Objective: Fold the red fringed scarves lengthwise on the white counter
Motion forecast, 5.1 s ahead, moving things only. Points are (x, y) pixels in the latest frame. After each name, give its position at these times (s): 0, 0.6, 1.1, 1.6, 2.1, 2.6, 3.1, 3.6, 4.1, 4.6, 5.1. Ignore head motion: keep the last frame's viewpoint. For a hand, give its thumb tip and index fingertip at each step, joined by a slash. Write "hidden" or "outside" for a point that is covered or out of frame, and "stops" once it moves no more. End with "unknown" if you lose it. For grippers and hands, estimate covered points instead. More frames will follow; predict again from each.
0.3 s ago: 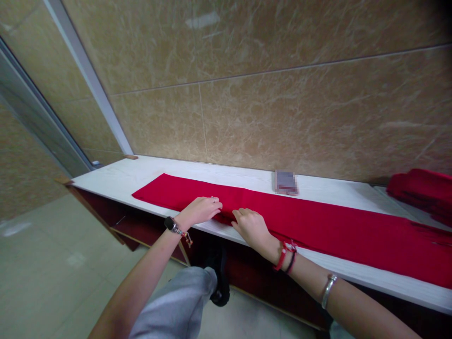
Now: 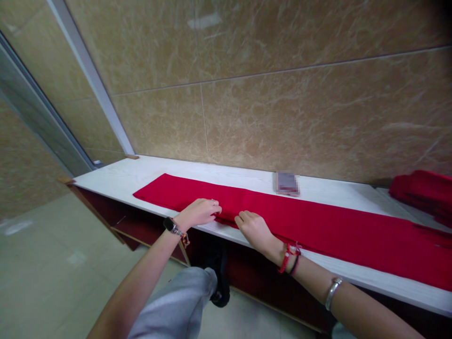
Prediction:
red fringed scarf: (257, 210) (257, 210) (258, 210) (257, 210) (250, 206) (250, 208) (250, 206) (254, 207) (252, 208) (248, 209) (248, 210)
left hand: (216, 214)/(216, 215) (208, 218)/(210, 211) (201, 211)/(205, 213) (180, 208)/(185, 207) (170, 205)/(178, 205) (151, 201)/(158, 194) (202, 216)/(208, 211) (202, 216)/(212, 216) (183, 212)/(195, 208) (191, 215)/(196, 212) (189, 213)/(197, 212)
right hand: (240, 223)/(238, 225) (239, 226)/(237, 228) (239, 228)/(239, 230) (242, 231)/(240, 232) (227, 223)/(223, 225) (231, 223)/(225, 225) (234, 220)/(228, 219) (240, 223)/(238, 225) (239, 227)/(236, 229) (212, 220)/(214, 221) (219, 222)/(217, 223)

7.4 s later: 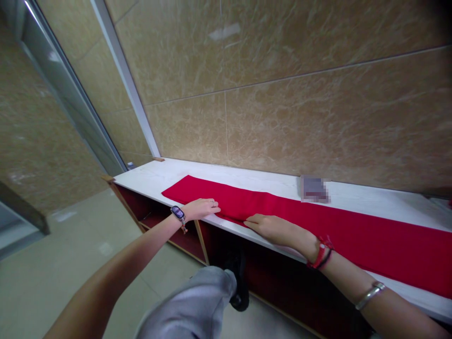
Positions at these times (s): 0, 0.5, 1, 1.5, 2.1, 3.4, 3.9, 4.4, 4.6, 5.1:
left hand: (211, 211)/(218, 213) (219, 212)/(223, 211) (217, 211)/(224, 210) (220, 215)/(224, 216) (243, 208)/(247, 206) (282, 210)/(278, 196) (282, 207)/(276, 195) (286, 206)/(283, 195) (288, 206)/(285, 195) (237, 197)/(235, 190)
right hand: (255, 225)/(244, 227) (256, 219)/(247, 213) (257, 220)/(255, 222) (265, 226)/(262, 229) (329, 247)/(299, 234) (331, 225)/(324, 211) outside (388, 226)/(380, 215) (451, 236)/(444, 227) (277, 218)/(271, 204)

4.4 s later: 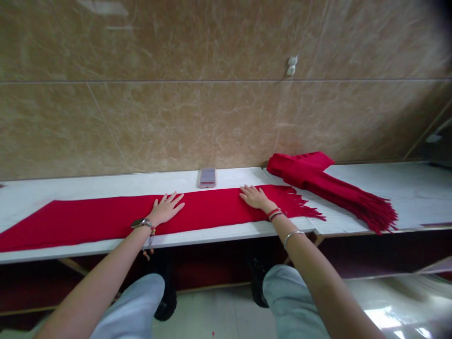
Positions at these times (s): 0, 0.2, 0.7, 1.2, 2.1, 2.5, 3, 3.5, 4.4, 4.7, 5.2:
red fringed scarf: (177, 213) (180, 212) (178, 214) (165, 219) (162, 224) (161, 225) (161, 226) (162, 222) (169, 216) (176, 210) (184, 205)
left hand: (183, 204)/(183, 195) (184, 204)/(184, 195) (130, 213)/(132, 205) (47, 236)/(57, 228) (37, 252)/(57, 241) (50, 246)/(65, 241) (11, 261)/(27, 260) (16, 239)/(33, 235) (71, 232)/(85, 224) (171, 219)/(177, 207) (244, 218)/(249, 209)
right hand: (241, 196)/(240, 190) (263, 191)/(263, 187) (168, 220)/(166, 208) (157, 229)/(155, 220) (88, 242)/(88, 245) (86, 239)/(90, 243) (82, 251)/(86, 253) (92, 233)/(92, 234) (134, 239)/(129, 229) (219, 210)/(217, 199) (275, 194)/(271, 191)

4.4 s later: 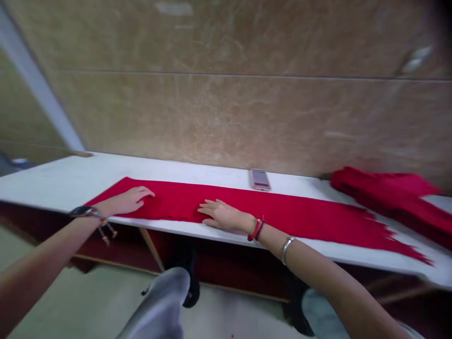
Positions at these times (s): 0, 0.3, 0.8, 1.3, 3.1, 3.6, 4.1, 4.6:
red fringed scarf: (227, 207) (235, 203) (252, 200) (257, 203) (241, 203) (245, 203) (237, 206) (232, 204)
left hand: (148, 201)/(155, 197) (233, 211)/(234, 201) (322, 231)/(324, 222) (325, 225)/(327, 228) unknown
right hand: (204, 222)/(197, 212) (285, 214)/(280, 202) (357, 212)/(348, 207) (363, 215)/(351, 211) (334, 213)/(322, 210) (385, 217)/(362, 211) (316, 220)/(298, 212) (372, 218)/(353, 213)

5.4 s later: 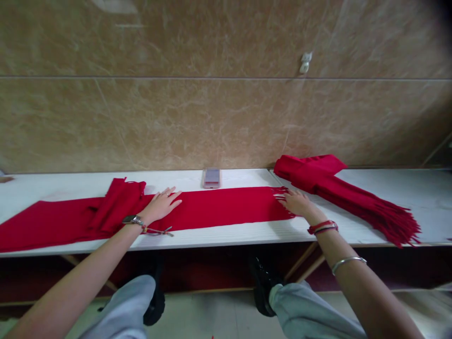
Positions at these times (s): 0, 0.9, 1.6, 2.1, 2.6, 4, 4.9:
red fringed scarf: (178, 211) (171, 214) (182, 215) (185, 212) (183, 219) (185, 204) (183, 214)
right hand: (280, 199)/(278, 196) (213, 209)/(210, 199) (237, 205)/(234, 195) (264, 193)/(261, 192) (286, 216)/(282, 218) (256, 205)/(248, 202) (275, 201)/(269, 204)

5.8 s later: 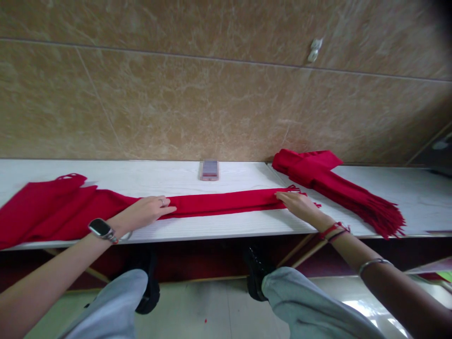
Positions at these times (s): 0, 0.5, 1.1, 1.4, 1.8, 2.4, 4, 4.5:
left hand: (160, 208)/(175, 209) (159, 216)/(178, 217) (216, 209)/(216, 197) (214, 210)/(214, 197) (217, 209)/(217, 196) (247, 210)/(254, 204) (240, 211)/(233, 195) (181, 198)/(175, 184)
right hand: (285, 202)/(275, 201) (288, 204)/(278, 201) (222, 202)/(218, 191) (254, 201)/(247, 195) (287, 193)/(284, 185) (294, 199)/(286, 201) (283, 204)/(275, 199) (208, 192)/(206, 185)

